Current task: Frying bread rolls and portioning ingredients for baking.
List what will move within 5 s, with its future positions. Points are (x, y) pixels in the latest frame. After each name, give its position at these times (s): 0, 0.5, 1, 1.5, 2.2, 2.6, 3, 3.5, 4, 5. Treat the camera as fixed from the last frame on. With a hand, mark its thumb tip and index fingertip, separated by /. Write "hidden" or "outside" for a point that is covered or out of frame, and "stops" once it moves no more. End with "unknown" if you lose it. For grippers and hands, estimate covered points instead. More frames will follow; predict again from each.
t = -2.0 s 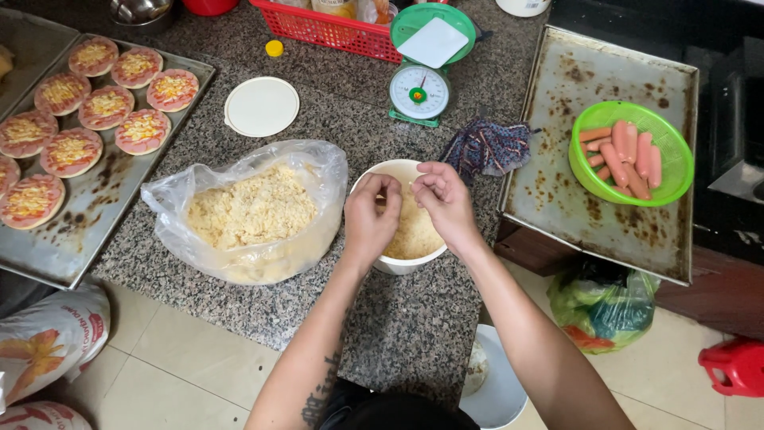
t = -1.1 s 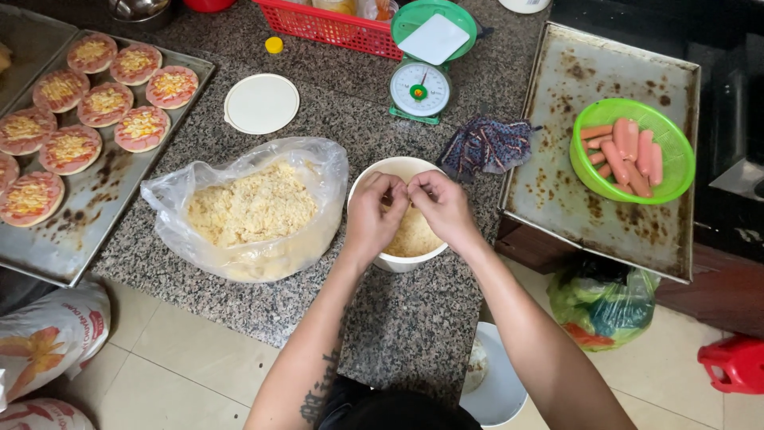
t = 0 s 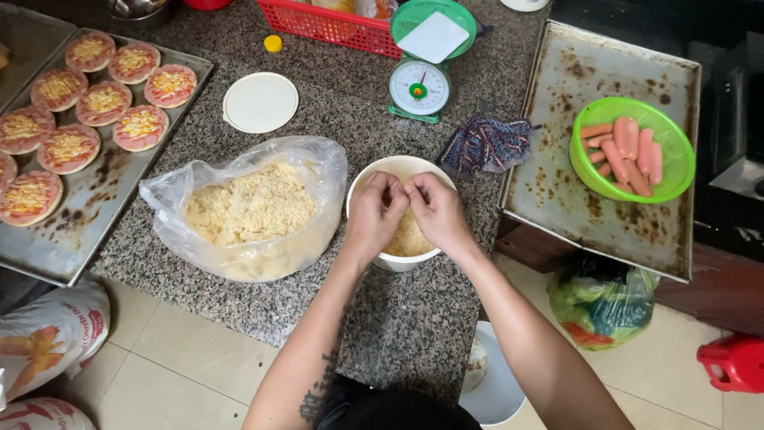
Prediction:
left hand: (404, 194)/(396, 195) (385, 176)/(385, 181) (397, 183)/(397, 184) (402, 190)/(398, 191) (399, 185)/(396, 188) (375, 174)/(379, 180) (388, 198)/(386, 193) (298, 224)/(299, 219) outside unknown
right hand: (409, 187)/(409, 187) (437, 171)/(430, 177) (406, 194)/(403, 188) (412, 188)/(410, 185) (409, 188)/(407, 187) (431, 172)/(426, 176) (414, 196)/(423, 191) (369, 184)/(371, 167) outside unknown

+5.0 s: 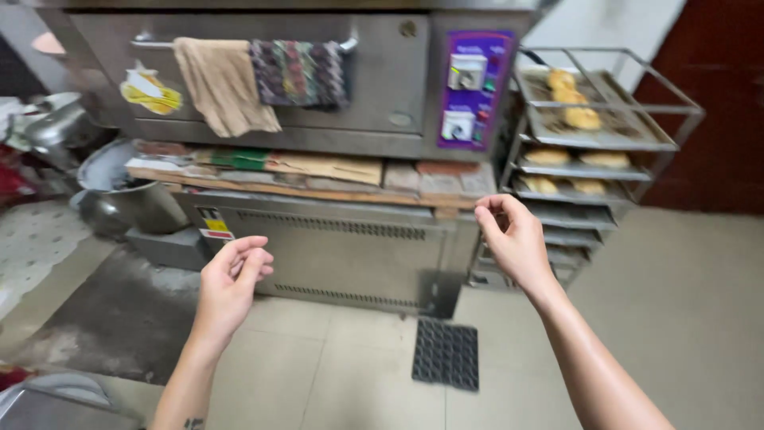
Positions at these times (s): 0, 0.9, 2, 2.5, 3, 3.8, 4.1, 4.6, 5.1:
steel oven door with bar handle: (269, 74) (253, 39) (232, 23) (240, 37) (256, 47) (253, 20) (253, 20) hidden hidden
left hand: (258, 254)/(264, 243) (174, 41)/(179, 42) (190, 59)/(194, 62) (209, 46)/(216, 49) (206, 44)/(215, 49) (293, 86)/(307, 68) (388, 245)/(423, 197) outside unknown
right hand: (478, 212)/(479, 212) (299, 58)/(305, 23) (321, 104)/(320, 79) (319, 67)/(323, 44) (321, 63)/(326, 41) (344, 127)/(351, 131) (435, 213)/(433, 210) outside unknown

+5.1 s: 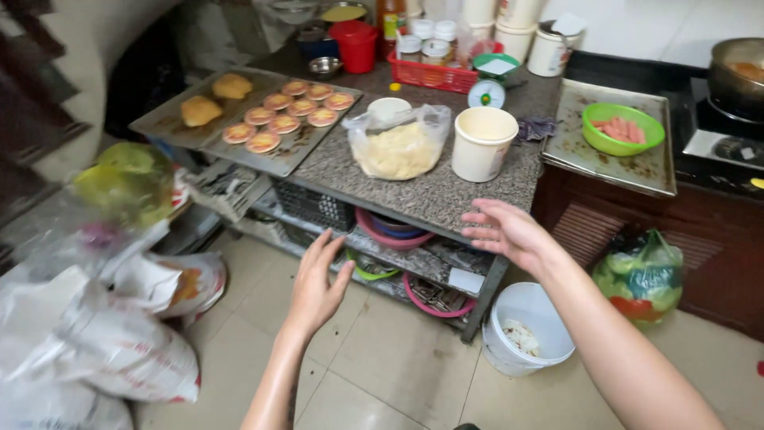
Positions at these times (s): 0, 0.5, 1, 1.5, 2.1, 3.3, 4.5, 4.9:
clump of pale shredded food: hidden hidden hidden (399, 130) (392, 118) (481, 125) (473, 122) (481, 122)
left hand: (350, 261)/(338, 234) (377, 161)/(375, 148) (390, 135)/(392, 127) (394, 129)/(402, 131) (394, 114)/(394, 114) (482, 120)/(483, 116) (473, 111)/(474, 112) (481, 115)/(482, 114)
right hand: (483, 205)/(474, 202) (511, 149)/(508, 152) (468, 143)/(475, 142) (462, 146)/(470, 147) (477, 127)/(475, 131) (485, 128)/(482, 122) (491, 127)/(486, 127) (482, 130)/(479, 131)

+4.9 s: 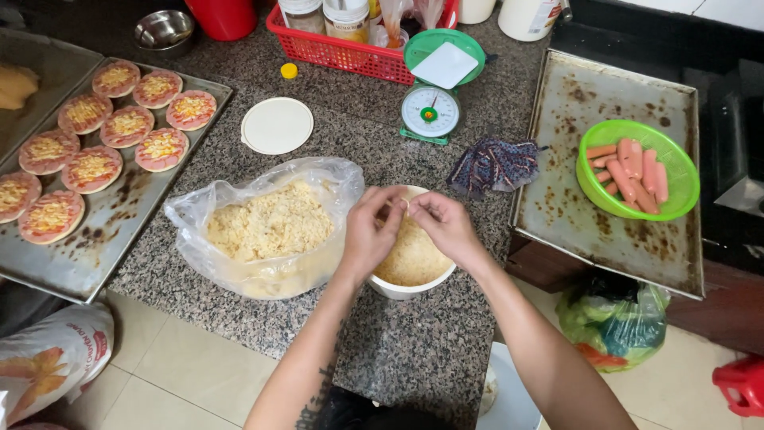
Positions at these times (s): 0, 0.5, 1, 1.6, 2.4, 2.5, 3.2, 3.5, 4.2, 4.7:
left hand: (404, 204)/(406, 199) (407, 208)/(403, 207) (406, 205)/(402, 207) (407, 208)/(405, 209) (387, 200)/(388, 200) (409, 212)/(403, 215) (405, 205)/(405, 206) (406, 210)/(405, 208) (406, 214)/(405, 194) (405, 209)/(406, 204)
right hand: (410, 211)/(406, 208) (413, 212)/(410, 206) (417, 211)/(415, 207) (430, 198)/(426, 194) (441, 191)/(437, 192) (435, 195)/(430, 194) (435, 195)/(431, 195) (428, 198)/(424, 199) (424, 211)/(424, 180) (421, 209)/(410, 195)

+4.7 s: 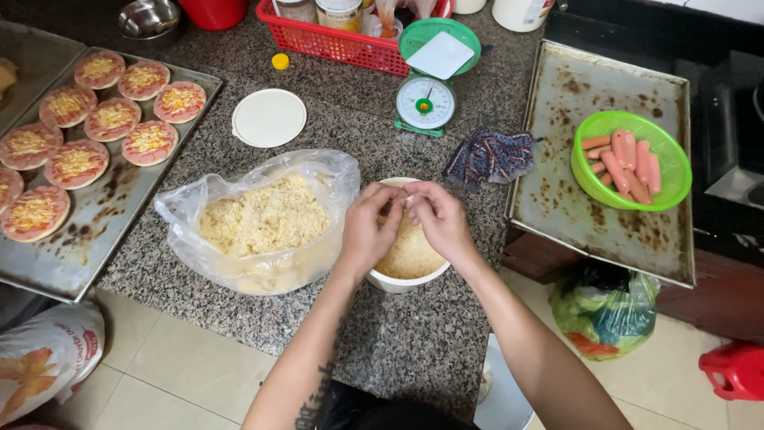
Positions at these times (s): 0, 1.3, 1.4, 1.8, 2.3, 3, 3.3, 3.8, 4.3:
clump of pale shredded food: (408, 201) (401, 196) (403, 199) (398, 193) (397, 194) (405, 200) (406, 201) (391, 194) (403, 197)
left hand: (401, 202)/(402, 196) (395, 195)/(392, 195) (401, 199)/(397, 196) (390, 191)/(389, 195) (392, 196)/(390, 197) (394, 199)/(394, 199) (405, 205)/(402, 199) (386, 190)/(388, 191) (398, 197)/(398, 192)
right hand: (417, 202)/(406, 188) (412, 197)/(409, 196) (410, 199)/(408, 197) (415, 196)/(411, 195) (413, 196)/(413, 195) (422, 202)/(409, 188) (410, 202)/(410, 176) (428, 190)/(423, 186) (408, 202)/(405, 197)

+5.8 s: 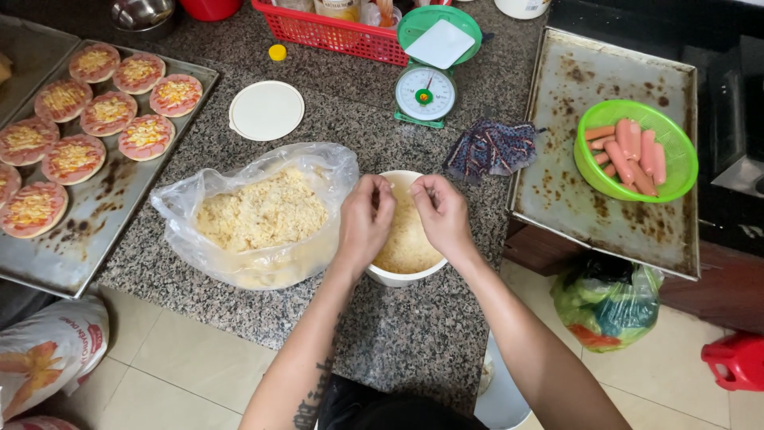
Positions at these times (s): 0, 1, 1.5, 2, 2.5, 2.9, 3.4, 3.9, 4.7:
left hand: (389, 190)/(389, 193) (394, 194)/(393, 192) (400, 192)/(399, 190) (402, 197)/(403, 191) (399, 194)/(398, 189) (411, 207)/(408, 190) (398, 193)/(399, 189) (393, 191)/(393, 192) (398, 195)/(397, 195)
right hand: (413, 192)/(412, 191) (415, 196)/(412, 172) (406, 197)/(402, 175) (417, 189)/(411, 178) (418, 191)/(410, 180) (416, 192)/(408, 176) (411, 192)/(403, 191) (413, 189)/(408, 191) (419, 188)/(414, 192)

